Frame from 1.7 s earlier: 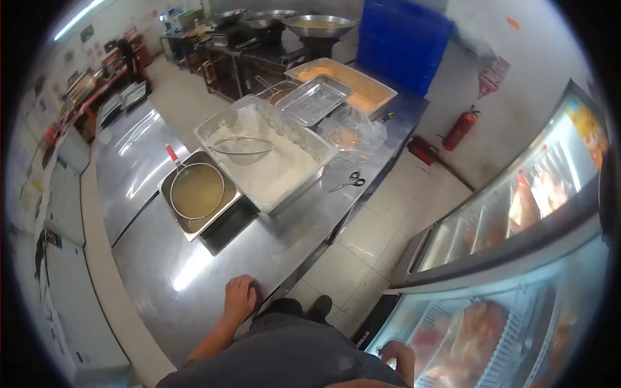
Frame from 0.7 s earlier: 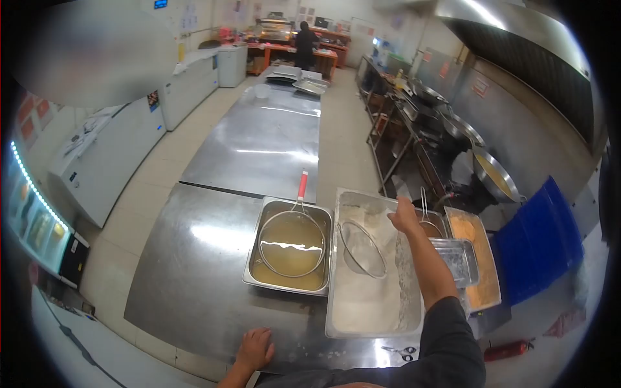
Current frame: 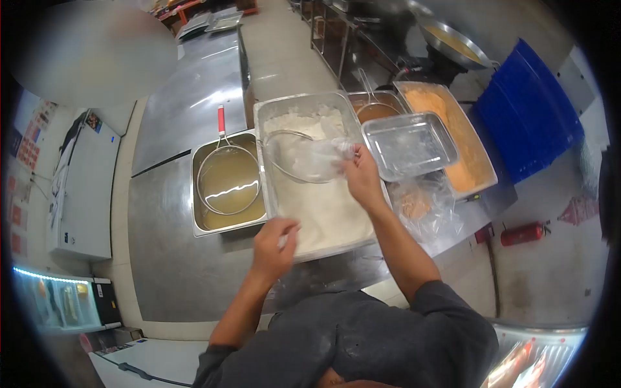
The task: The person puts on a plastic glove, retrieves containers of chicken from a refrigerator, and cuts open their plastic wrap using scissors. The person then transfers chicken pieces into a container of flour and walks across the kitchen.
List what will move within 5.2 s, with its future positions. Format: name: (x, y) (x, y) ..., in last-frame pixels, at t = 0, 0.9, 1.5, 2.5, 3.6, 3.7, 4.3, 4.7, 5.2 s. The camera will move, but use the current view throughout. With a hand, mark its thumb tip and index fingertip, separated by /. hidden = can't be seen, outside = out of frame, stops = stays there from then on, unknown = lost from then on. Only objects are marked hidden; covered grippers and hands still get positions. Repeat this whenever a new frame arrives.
left hand: (294, 232)/(294, 225) (348, 230)/(349, 222) (291, 172)/(285, 172) (378, 208)/(362, 209) (343, 218)/(334, 208) (343, 211)/(333, 205) (328, 184)/(328, 189) (299, 169)/(295, 168) (324, 214)/(320, 209)
right hand: (342, 157)/(343, 153) (370, 186)/(344, 187) (411, 199)/(381, 191) (395, 149)/(367, 132) (421, 166)/(401, 156) (408, 174)/(392, 167) (380, 199)/(385, 187) (363, 187)/(359, 188) (339, 214)/(319, 206)

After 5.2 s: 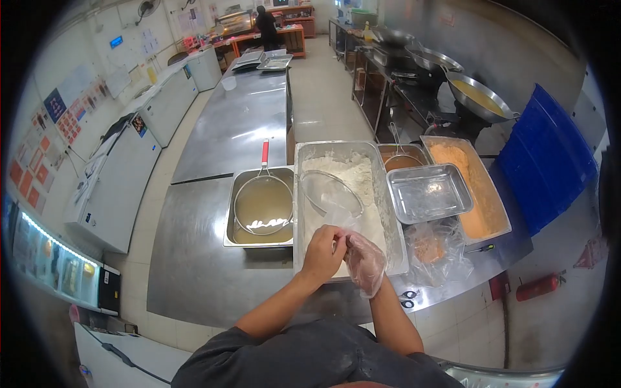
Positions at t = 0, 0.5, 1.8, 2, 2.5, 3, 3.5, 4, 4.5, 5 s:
round metal mesh sieve: (332, 194) (332, 194) (332, 195) (334, 189) (334, 184) (404, 168) (420, 183) (472, 234) hidden hidden
left hand: (344, 239)/(341, 234) (353, 258)/(352, 255) (322, 201)/(316, 200) (320, 193)/(312, 172) (308, 197)/(315, 169) (393, 182)/(389, 166) (404, 189)/(400, 196) (462, 278)/(448, 283) outside (475, 387)/outside
right hand: (355, 238)/(340, 230) (360, 212)/(356, 202) (358, 250)/(364, 251) (359, 249)/(365, 252) (360, 247)/(365, 251) (388, 253)/(389, 246) (430, 380)/(433, 380) outside outside outside

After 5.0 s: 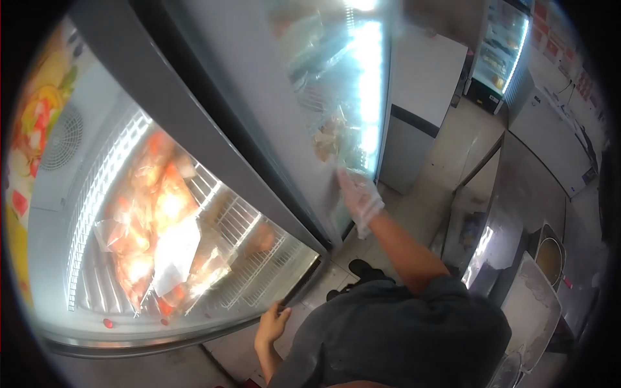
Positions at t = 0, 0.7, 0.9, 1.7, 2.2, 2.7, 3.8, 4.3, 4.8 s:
glass refrigerator door: (330, 97) (486, 74) (487, 70) (478, 64) (470, 71) (441, 138) stops
plastic-wrapped metal tray of chicken: hidden (279, 91) (283, 89) (286, 87) (320, 87) (377, 152) (439, 263) stops
black-handled scissor tongs: (446, 325) (446, 325) (446, 325) (446, 325) (446, 325) (446, 325) (446, 325) (440, 326) (428, 321)
left hand: (289, 309)/(281, 299) (281, 97)/(278, 94) (290, 87)/(279, 89) (273, 72)/(264, 89) (318, 120)/(308, 113) (315, 199)/(332, 184) (413, 251)/(417, 247) (414, 242)/(419, 240) (414, 242)/(420, 240)
right hand: (343, 170)/(338, 175) (517, 175)/(510, 167) (522, 165)/(516, 158) (517, 172)/(511, 166) (520, 162)/(513, 156) (519, 200)/(511, 199) (431, 338)/(428, 341) (427, 338)/(426, 340) (421, 333)/(422, 338)

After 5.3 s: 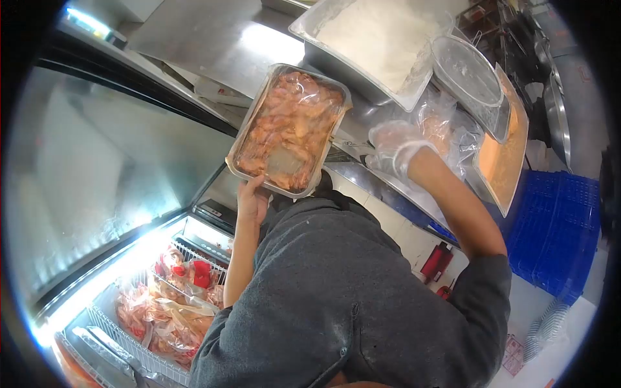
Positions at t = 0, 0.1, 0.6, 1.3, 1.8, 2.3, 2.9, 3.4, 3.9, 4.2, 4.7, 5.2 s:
black-handled scissor tongs: (357, 151) (352, 145) (326, 132) (393, 95) (448, 45) (389, 115) (329, 144) (322, 153) (354, 156) (422, 95) (419, 77) (349, 151)
small raw chicken piece: hidden hidden hidden (347, 97) (400, 27) (383, 53) stops
raw chicken drumette: hidden hidden hidden hidden hidden hidden hidden hidden hidden (367, 84) (371, 56) (370, 55)
right hand: (370, 157)/(384, 146) (378, 150)/(381, 147) (363, 130)/(356, 127) (430, 105)/(432, 97) (465, 67)/(460, 61) (411, 132)/(418, 125) (354, 150)/(360, 136) (337, 158)/(343, 146) (378, 158)/(386, 150) (449, 116)/(447, 107) (440, 92)/(451, 98) (376, 157)/(382, 147)

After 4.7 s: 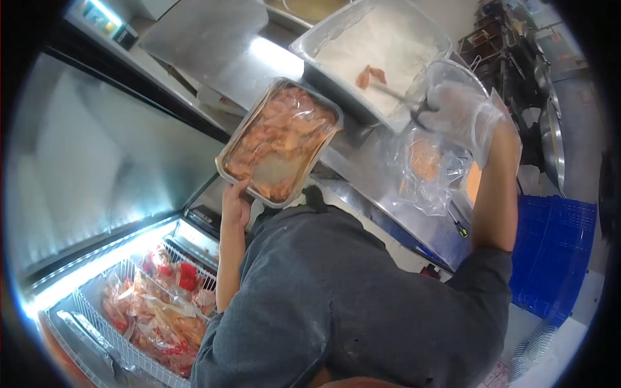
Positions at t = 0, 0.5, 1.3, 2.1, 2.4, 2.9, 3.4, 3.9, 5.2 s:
black-handled scissor tongs: (400, 98) (328, 167) (323, 168) (329, 167) (326, 155) (321, 154) (346, 162) (357, 165) (377, 142)
right hand: (421, 113)/(434, 119) (354, 175)/(362, 167) (344, 183)/(356, 178) (342, 177)/(357, 167) (348, 161)/(352, 158) (340, 154)/(343, 152) (363, 174)/(376, 163) (388, 176)/(399, 168) (402, 163)/(404, 153)

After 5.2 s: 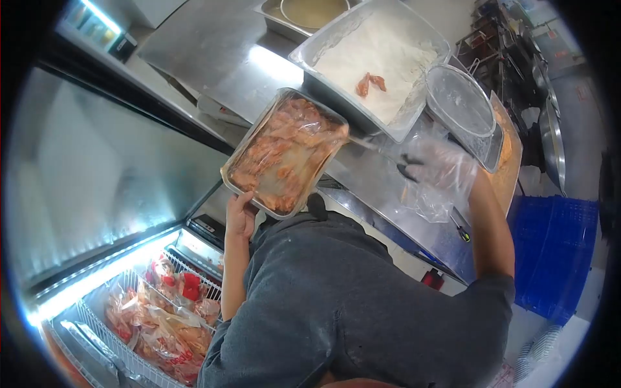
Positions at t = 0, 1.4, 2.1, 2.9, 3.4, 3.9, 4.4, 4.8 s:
black-handled scissor tongs: (380, 151) (322, 181) (320, 178) (331, 177) (323, 173) (331, 158) (336, 167) (326, 166)
raw chicken wing piece: (338, 134) (384, 91) stops
right hand: (405, 172)/(407, 162) (339, 188)/(346, 176) (339, 185)/(353, 179) (353, 179)/(369, 175) (338, 181)/(346, 168) (348, 162)/(359, 155) (352, 173)/(365, 164) (338, 175)/(354, 167)

